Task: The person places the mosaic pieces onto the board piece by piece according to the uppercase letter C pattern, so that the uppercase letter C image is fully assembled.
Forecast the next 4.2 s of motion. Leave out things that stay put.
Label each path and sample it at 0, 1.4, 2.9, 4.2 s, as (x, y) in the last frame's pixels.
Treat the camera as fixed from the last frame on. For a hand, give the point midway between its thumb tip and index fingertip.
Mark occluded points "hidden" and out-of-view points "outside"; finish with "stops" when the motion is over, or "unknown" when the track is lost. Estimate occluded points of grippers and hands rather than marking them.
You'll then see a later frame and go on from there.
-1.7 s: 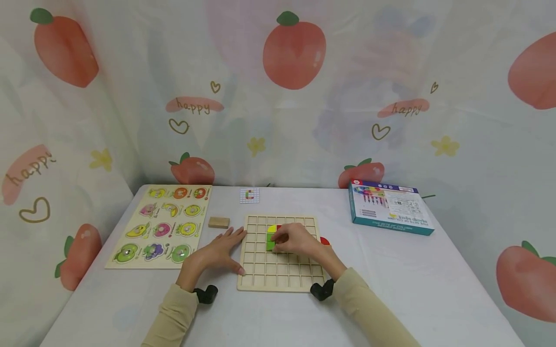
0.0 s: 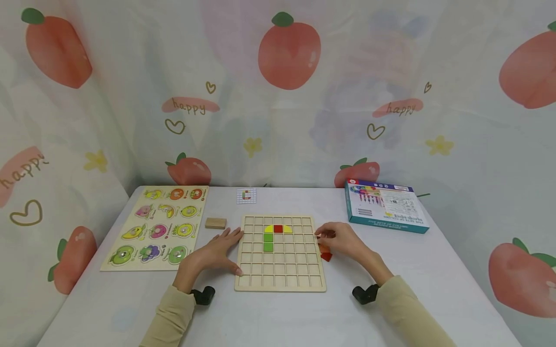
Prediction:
red quarter-circle mosaic piece: hidden (320, 239) (287, 245) (268, 257)
right hand: (326, 238) (328, 238) (294, 242) (278, 254)

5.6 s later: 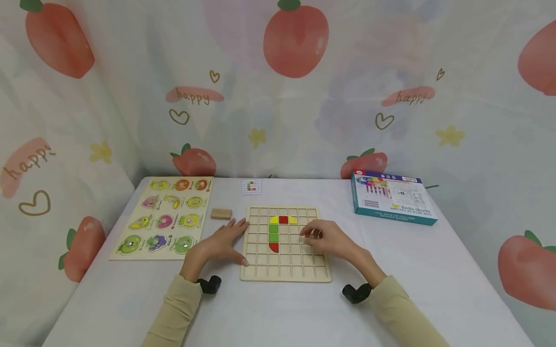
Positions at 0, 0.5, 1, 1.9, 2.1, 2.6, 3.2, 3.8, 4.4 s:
orange square mosaic piece: hidden hidden (332, 241) (334, 243) (334, 243) (324, 238) (302, 240) (289, 245) (284, 248)
right hand: (312, 238) (335, 235) (341, 238) (341, 242) (341, 242) (331, 236) (314, 238) (300, 245) (294, 248)

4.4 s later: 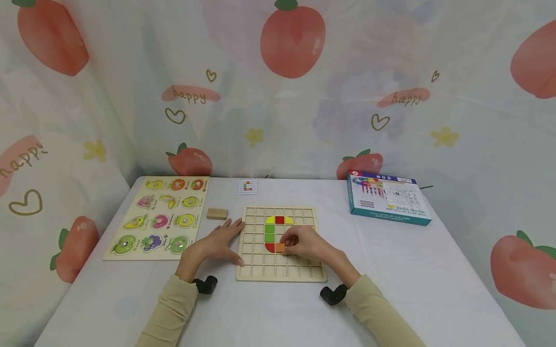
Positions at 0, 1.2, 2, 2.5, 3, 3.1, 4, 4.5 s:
red quarter-circle mosaic piece: (327, 252) (327, 252) (326, 251) (325, 247) (324, 239) (321, 239) (295, 247) (290, 248)
right hand: (290, 248) (322, 245) (335, 250) (333, 247) (332, 240) (329, 241) (303, 245) (299, 244)

